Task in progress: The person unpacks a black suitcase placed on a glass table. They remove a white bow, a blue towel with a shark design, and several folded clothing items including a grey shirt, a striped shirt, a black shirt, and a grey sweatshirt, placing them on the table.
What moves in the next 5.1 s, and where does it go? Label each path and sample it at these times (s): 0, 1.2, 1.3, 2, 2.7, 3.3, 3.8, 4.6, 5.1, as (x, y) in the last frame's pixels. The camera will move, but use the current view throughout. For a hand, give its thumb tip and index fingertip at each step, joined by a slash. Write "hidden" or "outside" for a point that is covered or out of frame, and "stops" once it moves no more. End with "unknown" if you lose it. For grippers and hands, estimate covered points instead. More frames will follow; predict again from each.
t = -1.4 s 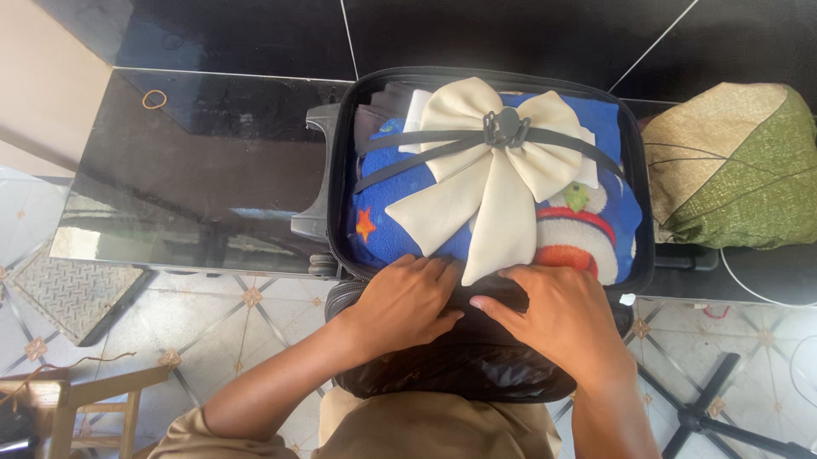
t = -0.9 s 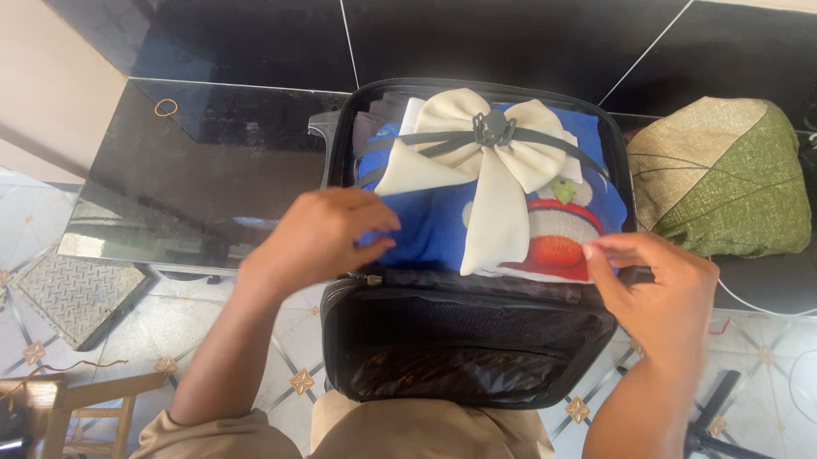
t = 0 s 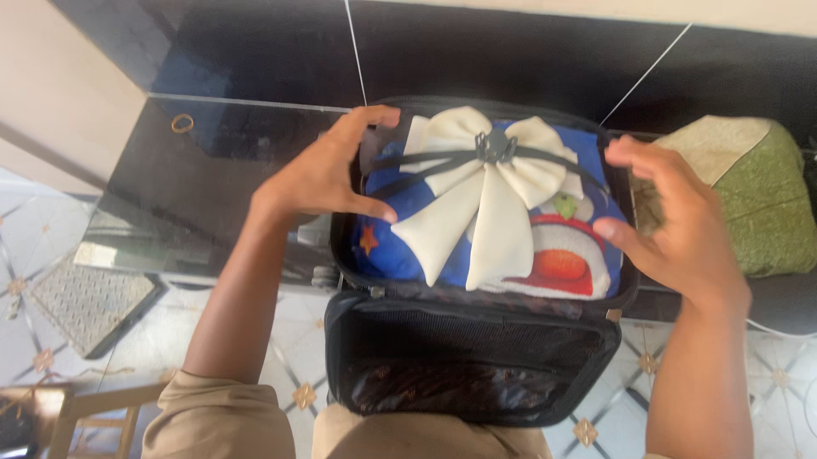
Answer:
left hand: (393, 226)/(398, 125) (404, 169)/(376, 94) (393, 160)/(369, 95) (432, 205)/(423, 135) (411, 310)/(420, 237) (386, 178)/(372, 176) (410, 152)/(401, 132) (414, 147)/(408, 149) (440, 180)/(435, 137)
right hand: (594, 222)/(619, 153) (571, 182)/(569, 157) (572, 182)/(569, 157) (569, 187)/(567, 161) (575, 185)/(575, 156) (565, 186)/(564, 159) (566, 185)/(565, 157) (568, 190)/(568, 157) (531, 189)/(544, 153)

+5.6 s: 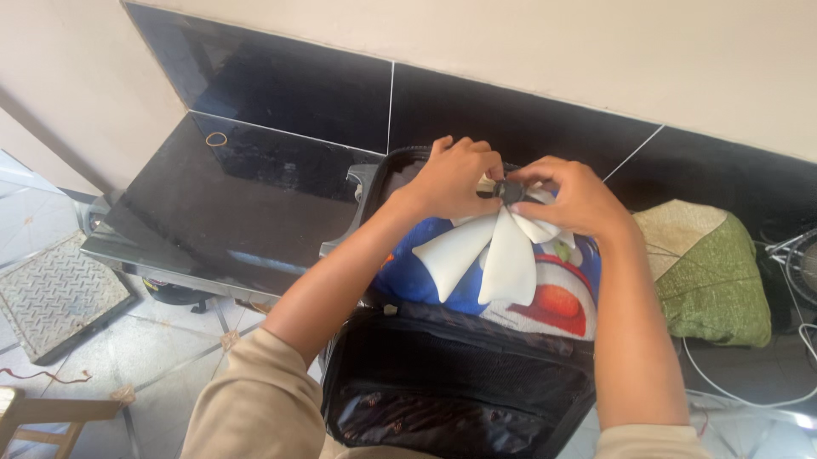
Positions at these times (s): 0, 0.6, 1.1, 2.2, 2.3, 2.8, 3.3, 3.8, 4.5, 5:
black strap with ring buckle: (526, 195) (539, 200) (542, 202) (526, 194) stops
left hand: (494, 208)/(491, 183) (502, 191)/(496, 186) (511, 189)/(508, 183) (504, 192)/(507, 190) (503, 190)/(504, 189) (501, 183)/(503, 184) (504, 189)/(506, 183) (504, 192)/(505, 183) (510, 187)/(510, 178) (503, 195)/(505, 184)
right hand: (517, 213)/(514, 181) (522, 208)/(527, 192) (523, 202)/(529, 185) (520, 197)/(527, 188) (521, 198)/(529, 188) (526, 193)/(535, 189) (524, 198)/(530, 197) (522, 198)/(528, 197) (521, 194)/(527, 189) (522, 200)/(530, 173)

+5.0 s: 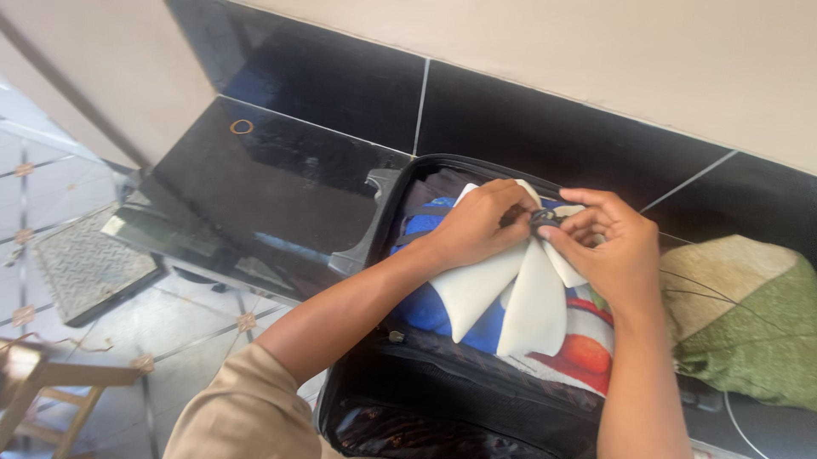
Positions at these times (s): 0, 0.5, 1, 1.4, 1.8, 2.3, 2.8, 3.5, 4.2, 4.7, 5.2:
white fabric bow on a card: (521, 270) (521, 270) (521, 270) (521, 270) (521, 270) (521, 270) (530, 253) (549, 260) (668, 278) (785, 327) outside
black strap with disc buckle: (521, 217) (528, 217) (479, 166) (433, 174) (342, 193) (402, 180) hidden hidden hidden hidden hidden
black strap with ring buckle: (551, 221) (557, 223) (625, 191) (631, 194) (719, 270) (700, 298) hidden hidden hidden hidden hidden
left hand: (525, 222)/(528, 209) (525, 215)/(524, 204) (467, 150)/(477, 155) (423, 155)/(431, 150) (326, 154)/(332, 151) (409, 189)/(396, 189) (488, 197)/(463, 167) (481, 180)/(482, 175) (563, 190)/(546, 150) (696, 237)/(713, 193) (782, 264)/(816, 211)
right hand: (546, 230)/(559, 200) (557, 227)/(560, 217) (640, 184)/(639, 191) (640, 185)/(647, 186) (740, 226)/(743, 230) (706, 273)/(716, 266) (613, 249)/(622, 246) (615, 237)/(625, 204) (702, 256)/(682, 229) (775, 311)/(753, 276) outside

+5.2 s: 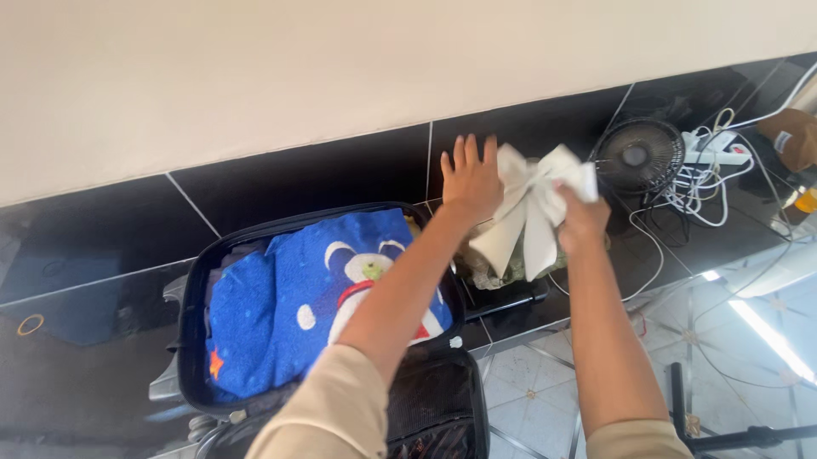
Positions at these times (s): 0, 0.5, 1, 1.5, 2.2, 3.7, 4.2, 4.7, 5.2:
white fabric bow on a card: (534, 201) (516, 215) (522, 217) stops
blue cartoon-print towel: (319, 300) (319, 300) (319, 300) (341, 303) (326, 303) (343, 307) (166, 261) outside (77, 379)
left hand: (496, 182)/(487, 141) (515, 243)/(492, 188) (495, 220)/(476, 199) (333, 252)/(313, 228) (305, 334)/(288, 286) (288, 300)/(318, 255) (87, 294)/(73, 224) outside (47, 376)/outside
right hand: (556, 183)/(570, 182) (534, 207)/(570, 192) (524, 205)/(549, 182) (394, 257)/(438, 272) (386, 286)/(404, 273) (406, 246)/(373, 201) (286, 345)/(285, 236) outside/(5, 333) (151, 367)/(143, 326)

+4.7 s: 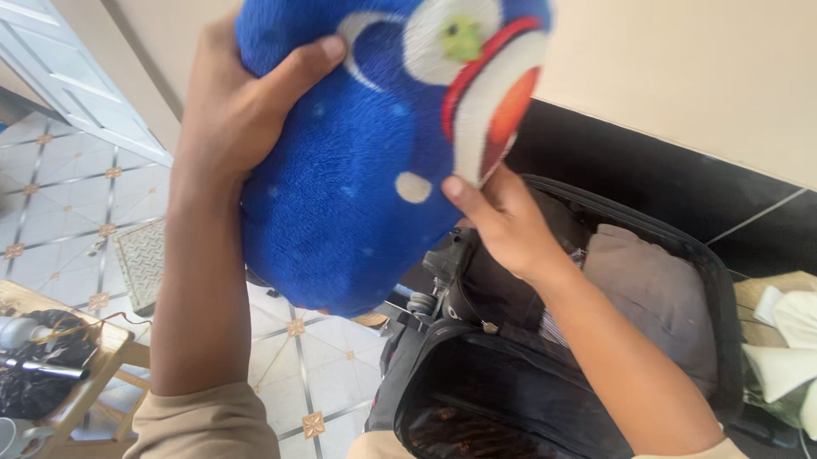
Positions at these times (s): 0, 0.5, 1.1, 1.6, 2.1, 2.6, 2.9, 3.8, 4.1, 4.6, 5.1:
blue cartoon-print towel: (377, 140) (341, 203) (366, 216) (371, 218) (361, 215) stops
folded grey shirt: (651, 300) (651, 300) (651, 300) (651, 300) (651, 300) (651, 300) (651, 300) (657, 287) (655, 289) (676, 263) (625, 221)
left hand: (334, 47)/(328, 27) (336, 189)/(316, 163) (349, 180)/(331, 190) (322, 188)/(317, 182) (494, 199)/(497, 177) (555, 229)/(566, 169) (597, 270)/(554, 240) (659, 239)/(654, 247) (671, 281)/(673, 271) (651, 243)/(654, 238) (576, 237)/(568, 205)
right hand: (454, 182)/(446, 157) (478, 240)/(483, 206) (569, 291)/(574, 271) (569, 291)/(574, 273) (647, 316)/(682, 298) (643, 326)/(667, 310) (644, 326)/(667, 311) (646, 324)/(684, 313) (644, 325)/(679, 315) (756, 325)/(723, 300) (686, 262)/(688, 223)

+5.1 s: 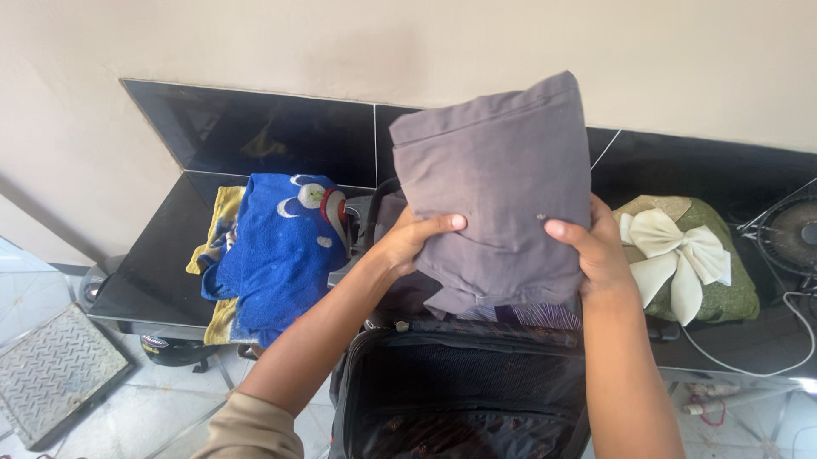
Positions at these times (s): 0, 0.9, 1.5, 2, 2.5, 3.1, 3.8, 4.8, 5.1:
folded grey shirt: (498, 198) (245, 156) (291, 207) (279, 211) (282, 224) stops
purple striped shirt: (536, 315) (536, 315) (536, 315) (536, 315) (536, 315) (536, 315) (529, 284) (523, 163) (278, 111)
left hand: (461, 222)/(456, 194) (217, 153)/(220, 133) (269, 222)/(225, 197) (326, 217)/(313, 193) (181, 190)/(162, 162) (357, 204)/(352, 167) (493, 271)/(504, 247) (483, 188)/(482, 172) (249, 124)/(267, 121)
right hand: (553, 220)/(551, 185) (314, 144)/(315, 117) (382, 236)/(378, 207) (465, 263)/(462, 227) (489, 266)/(488, 240) (542, 237)/(556, 217) (528, 256)/(542, 233) (572, 222)/(567, 184) (501, 206)/(496, 181)

